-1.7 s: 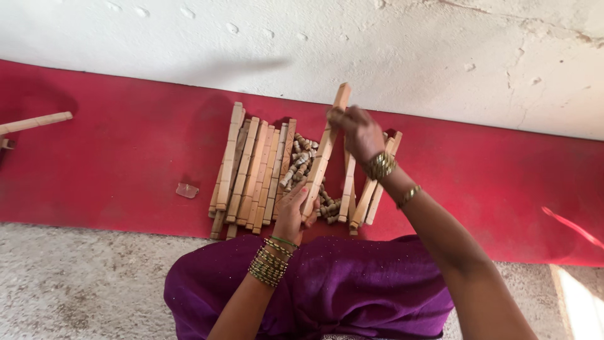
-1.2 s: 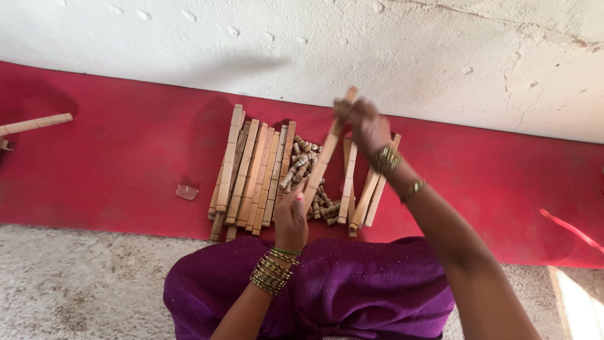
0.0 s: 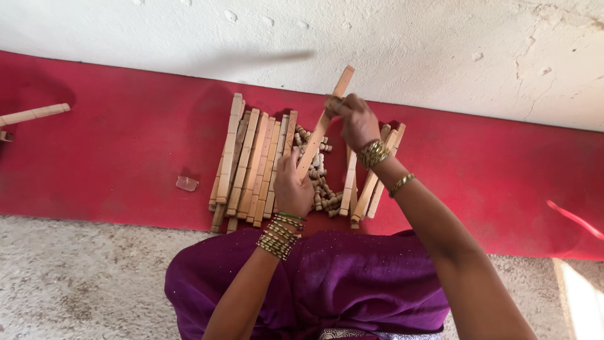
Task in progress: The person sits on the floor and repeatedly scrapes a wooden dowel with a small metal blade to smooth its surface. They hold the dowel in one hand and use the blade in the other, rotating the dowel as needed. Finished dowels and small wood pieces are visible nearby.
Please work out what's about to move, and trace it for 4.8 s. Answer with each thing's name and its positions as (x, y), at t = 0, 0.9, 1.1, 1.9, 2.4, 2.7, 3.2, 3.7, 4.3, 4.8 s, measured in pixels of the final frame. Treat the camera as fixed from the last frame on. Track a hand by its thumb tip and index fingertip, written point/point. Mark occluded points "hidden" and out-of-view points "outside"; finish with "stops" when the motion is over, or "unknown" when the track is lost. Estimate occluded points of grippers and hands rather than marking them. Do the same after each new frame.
tan notched wooden dowel: (322, 127) (317, 137) (320, 154) (307, 148) (315, 159) (301, 149) (304, 153) (312, 155) (313, 156) (319, 162)
small flat brown scraper: (332, 104) (296, 183) (343, 104) (318, 131) (334, 117) (287, 189) (295, 172) (320, 130) (320, 125) (332, 118)
left hand: (304, 174)/(293, 147) (300, 185)/(285, 159) (303, 195)/(290, 172) (294, 194)/(278, 170) (301, 200)/(289, 178) (291, 191)/(283, 171) (295, 194)/(290, 177) (304, 195)/(295, 177) (302, 201)/(288, 178) (305, 202)/(271, 173)
right hand: (342, 115)/(325, 110) (305, 179)/(298, 174) (346, 113)/(337, 109) (332, 132)/(316, 131) (338, 123)/(325, 117) (304, 178)/(291, 180) (308, 157)/(301, 161) (331, 132)/(317, 130) (326, 127)/(319, 126) (336, 123)/(329, 122)

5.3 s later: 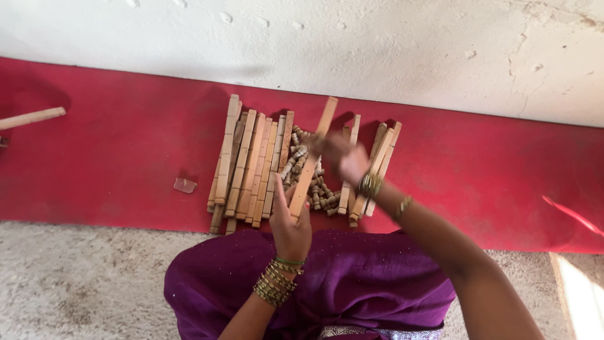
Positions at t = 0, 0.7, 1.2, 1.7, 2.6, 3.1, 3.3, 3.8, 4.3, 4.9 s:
tan notched wooden dowel: (313, 157) (311, 162) (301, 157) (298, 158) (312, 164) (307, 159) (317, 164) (316, 157) (311, 154) (328, 117)
small flat brown scraper: (315, 144) (321, 126) (291, 182) (292, 183) (319, 130) (310, 146) (331, 114) (324, 129) (317, 138) (326, 111)
left hand: (302, 199)/(271, 174) (302, 205)/(273, 178) (298, 205)/(269, 184) (295, 198)/(263, 177) (303, 211)/(279, 184) (299, 202)/(269, 178) (308, 207)/(280, 180) (299, 195)/(301, 179) (296, 193)/(302, 175) (287, 151)/(305, 144)
right hand: (324, 142)/(318, 145) (335, 133)/(324, 131) (310, 171)/(301, 171) (309, 173)/(299, 170) (324, 133)/(313, 133) (320, 150)/(308, 148) (334, 117)/(325, 119) (323, 130)/(313, 128) (334, 136)/(319, 137) (334, 116)/(318, 111)

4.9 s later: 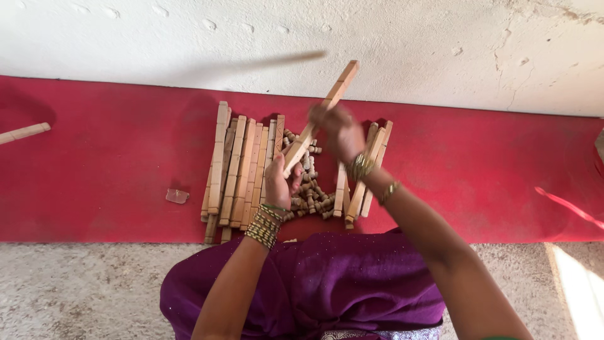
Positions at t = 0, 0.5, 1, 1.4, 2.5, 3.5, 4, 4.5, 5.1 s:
tan notched wooden dowel: (319, 120) (313, 125) (308, 133) (311, 136) (317, 153) (317, 159) (313, 159) (308, 153) (299, 155)
small flat brown scraper: (316, 114) (319, 116) (297, 173) (322, 106) (324, 107) (323, 117) (306, 164) (291, 180) (290, 189)
left hand: (279, 156)/(297, 148) (285, 169)/(298, 168) (283, 175)/(298, 177) (284, 185)/(304, 180) (296, 196)/(315, 191) (311, 216)/(313, 206) (298, 208)/(287, 197) (288, 195)/(280, 186) (290, 194)/(273, 171)
right hand: (325, 119)/(309, 114) (331, 120)/(322, 115) (308, 167)/(293, 161) (335, 110)/(323, 106) (323, 113)/(316, 112) (325, 123)/(319, 120) (315, 175)/(306, 166) (311, 171)/(297, 168) (298, 179)/(289, 175)

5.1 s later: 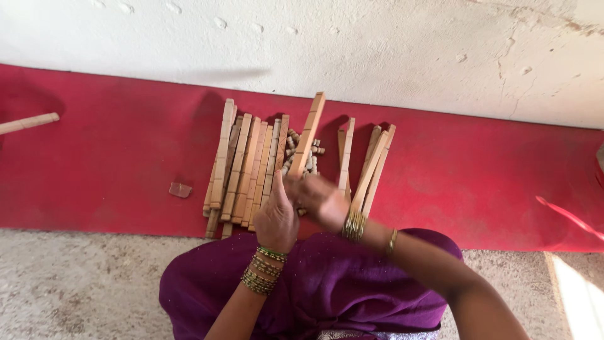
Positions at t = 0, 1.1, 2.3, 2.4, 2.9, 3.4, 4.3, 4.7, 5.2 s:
tan notched wooden dowel: (302, 154) (299, 148) (305, 147) (312, 137) (316, 109) (309, 113) (321, 127) (310, 128) (318, 141)
small flat brown scraper: (293, 187) (293, 183) (296, 181) (301, 174) (303, 152) (303, 128) (315, 130) (303, 153) (323, 112)
left hand: (292, 192)/(276, 169) (302, 195)/(285, 173) (281, 183)/(306, 183) (283, 175)/(307, 170) (290, 151)/(306, 146) (287, 153)/(303, 155) (295, 172)/(319, 177) (292, 169)/(315, 173) (295, 183)/(320, 186)
right hand: (301, 178)/(291, 173) (313, 173)/(301, 169) (315, 173)/(304, 172) (316, 170)/(304, 167) (315, 152)/(303, 149) (321, 131)/(306, 123) (315, 128)/(316, 127) (307, 145)/(303, 142) (331, 114)/(322, 110)

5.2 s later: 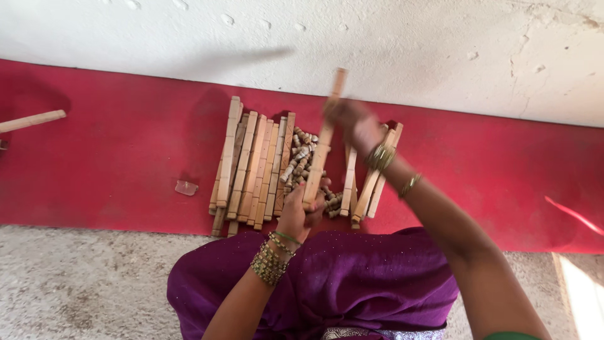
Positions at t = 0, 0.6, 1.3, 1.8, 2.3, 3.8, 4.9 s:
tan notched wooden dowel: (325, 140) (321, 145) (331, 152) (335, 156) (325, 151) (327, 158) (321, 160)
small flat brown scraper: (330, 110) (316, 109) (334, 88) (345, 83) (323, 138) (337, 110) (330, 126)
left hand: (301, 182)/(326, 186) (315, 197)/(339, 195) (309, 197)/(337, 199) (314, 200)/(340, 204) (304, 191)/(331, 193) (299, 191)/(330, 197) (307, 207)/(297, 181)
right hand: (338, 113)/(329, 108) (321, 117)/(319, 117) (343, 92)/(333, 93) (342, 93)/(340, 82) (329, 139)/(337, 146) (341, 112)/(335, 112) (330, 127)/(325, 128)

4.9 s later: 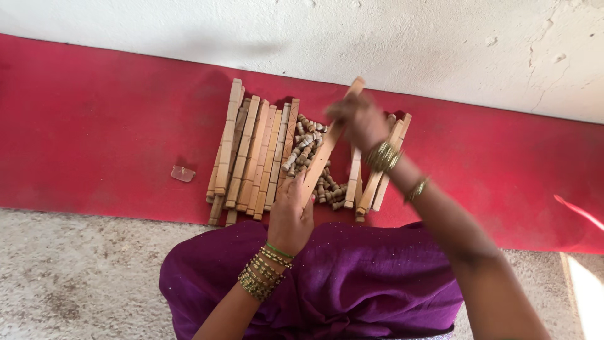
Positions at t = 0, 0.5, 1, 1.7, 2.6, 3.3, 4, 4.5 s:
tan notched wooden dowel: (328, 144) (357, 144) (372, 162) stops
pale notched wooden dowel: (228, 137) (228, 137) (228, 133) (304, 133) (341, 121) (337, 128) (343, 126) (337, 118)
small flat brown scraper: (336, 113) (419, 118) (420, 119) (346, 153) (334, 116) (330, 118) (349, 86) (335, 112)
left hand: (310, 197)/(300, 170) (347, 182)/(339, 159) (254, 165)/(234, 156) (296, 184)/(293, 177) (315, 207)/(318, 175) (303, 210)/(310, 176) (312, 207)/(316, 175) (310, 203)/(316, 175)
right hand: (336, 114)/(330, 115) (417, 123)/(416, 117) (420, 123)/(419, 116) (354, 159)/(350, 157) (336, 124)/(328, 112) (349, 125)/(344, 121) (354, 90)/(340, 88) (352, 109)/(342, 102)

